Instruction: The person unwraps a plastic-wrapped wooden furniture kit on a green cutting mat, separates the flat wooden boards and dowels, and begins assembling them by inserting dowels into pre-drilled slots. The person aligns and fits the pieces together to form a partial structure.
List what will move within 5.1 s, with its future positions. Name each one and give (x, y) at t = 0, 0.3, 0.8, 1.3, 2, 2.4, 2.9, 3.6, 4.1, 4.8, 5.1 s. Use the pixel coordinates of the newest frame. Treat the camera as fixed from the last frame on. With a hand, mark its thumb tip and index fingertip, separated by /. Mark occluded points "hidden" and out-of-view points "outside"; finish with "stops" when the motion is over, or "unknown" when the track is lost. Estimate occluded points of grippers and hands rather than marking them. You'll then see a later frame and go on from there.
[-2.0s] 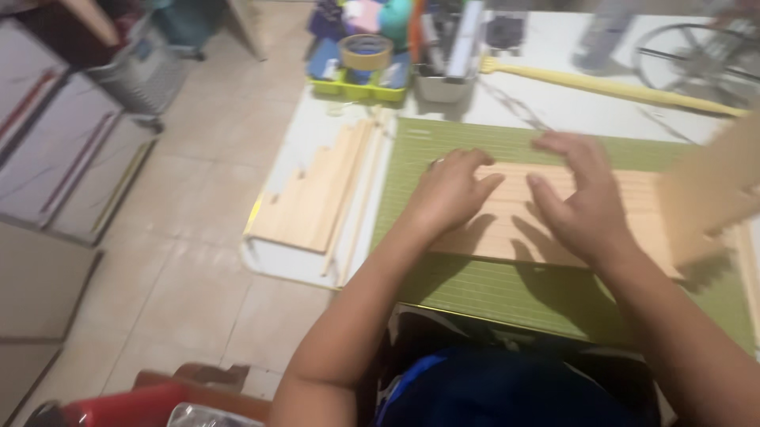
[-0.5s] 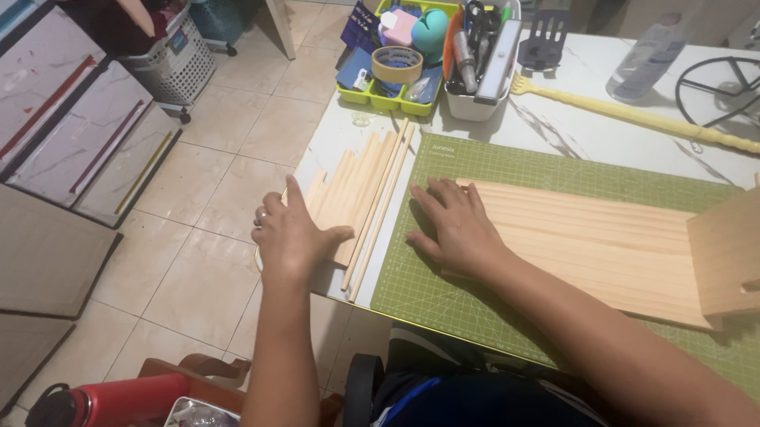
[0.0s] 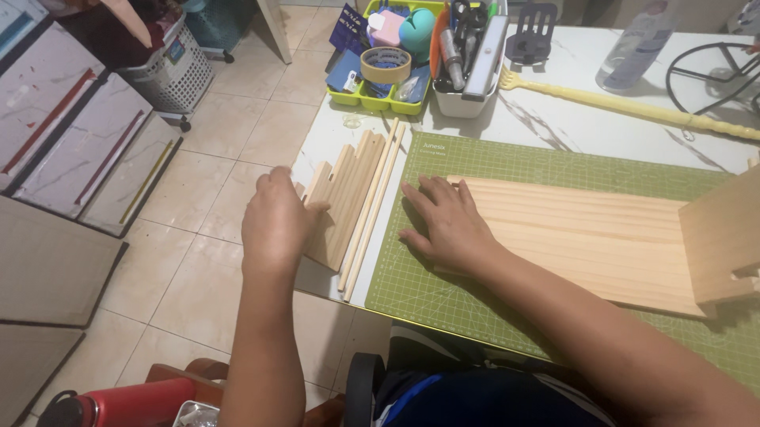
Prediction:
notched wooden side panel: (338, 202) (328, 169) (469, 150) (463, 152) (579, 144) (563, 144) (498, 166) (487, 171) (497, 144) (415, 149) (485, 138)
left hand: (324, 210)/(288, 179) (310, 186)/(287, 181) (451, 195)/(437, 182) (424, 240)/(425, 205) (477, 258)/(458, 287) (511, 260)/(493, 246) (480, 255)/(429, 168) (460, 191)/(440, 161) (440, 200)/(425, 168) (461, 204)/(468, 237) (402, 188)/(419, 193)
right hand: (403, 236)/(407, 183) (404, 219)/(412, 170) (489, 71)/(487, 60) (485, 73)/(480, 44) (648, 13)/outside outside (517, 53)/(519, 38) (466, 144)/(453, 147) (529, 58)/outside (486, 84)/(452, 51) (577, 22)/(537, 17)

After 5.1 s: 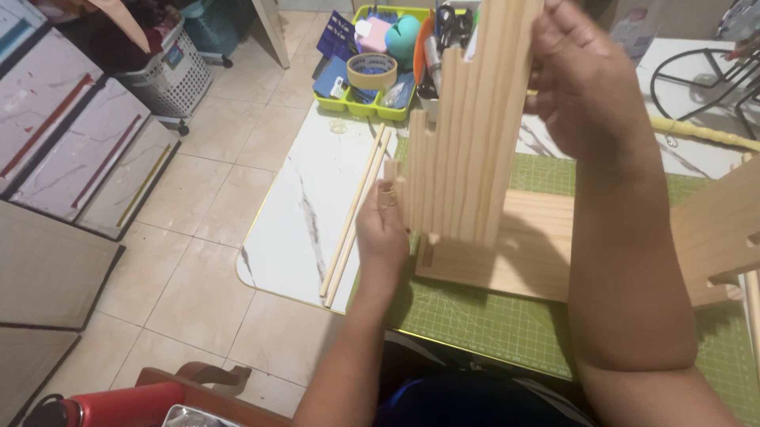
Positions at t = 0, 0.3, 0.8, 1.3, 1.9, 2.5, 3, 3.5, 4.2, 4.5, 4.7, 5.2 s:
notched wooden side panel: (465, 136) (461, 138) (436, 169) (430, 174) (429, 173) (428, 176) (429, 177) (430, 178) (426, 171) (430, 174) (440, 175) (438, 166)
left hand: (385, 187)/(404, 192) (408, 202)/(407, 207) (416, 237)/(418, 213) (419, 253)/(421, 231) (419, 255)/(418, 233) (419, 255)/(417, 234) (420, 253)/(415, 233) (423, 255)/(417, 233) (441, 211)/(416, 164) (440, 214)/(415, 172) (441, 219)/(423, 161) (447, 224)/(419, 162)
right hand: (546, 21)/(510, 17) (483, 39)/(487, 21) (431, 94)/(441, 89) (415, 116)/(419, 86) (408, 125)/(406, 85) (406, 130)/(406, 87) (407, 129)/(409, 90) (409, 129)/(412, 93) (404, 129)/(413, 109) (409, 132)/(420, 112) (425, 137)/(440, 116) (416, 141)/(433, 110)

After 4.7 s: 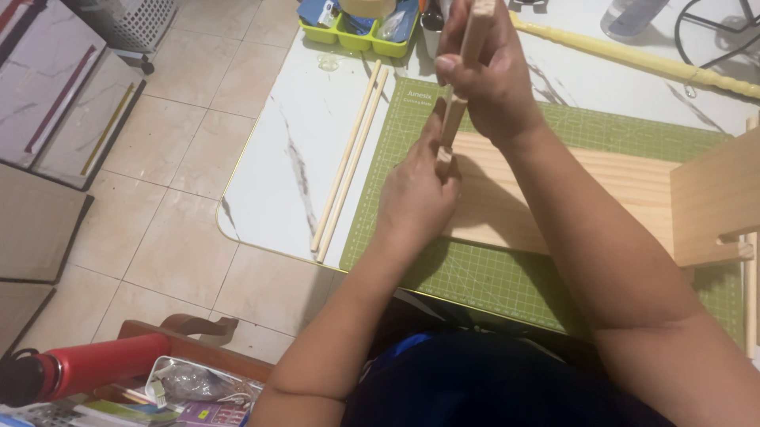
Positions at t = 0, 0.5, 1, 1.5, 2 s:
notched wooden side panel: (452, 119) (452, 107) (449, 108) (449, 97) (453, 103)
left hand: (449, 170)/(433, 101) (455, 176)/(429, 103) (449, 169)/(429, 102) (475, 162)/(429, 90) (491, 48)/outside
right hand: (440, 69)/(459, 43) (430, 73)/(452, 33) (434, 77)/(453, 37) (588, 121)/(628, 46) outside

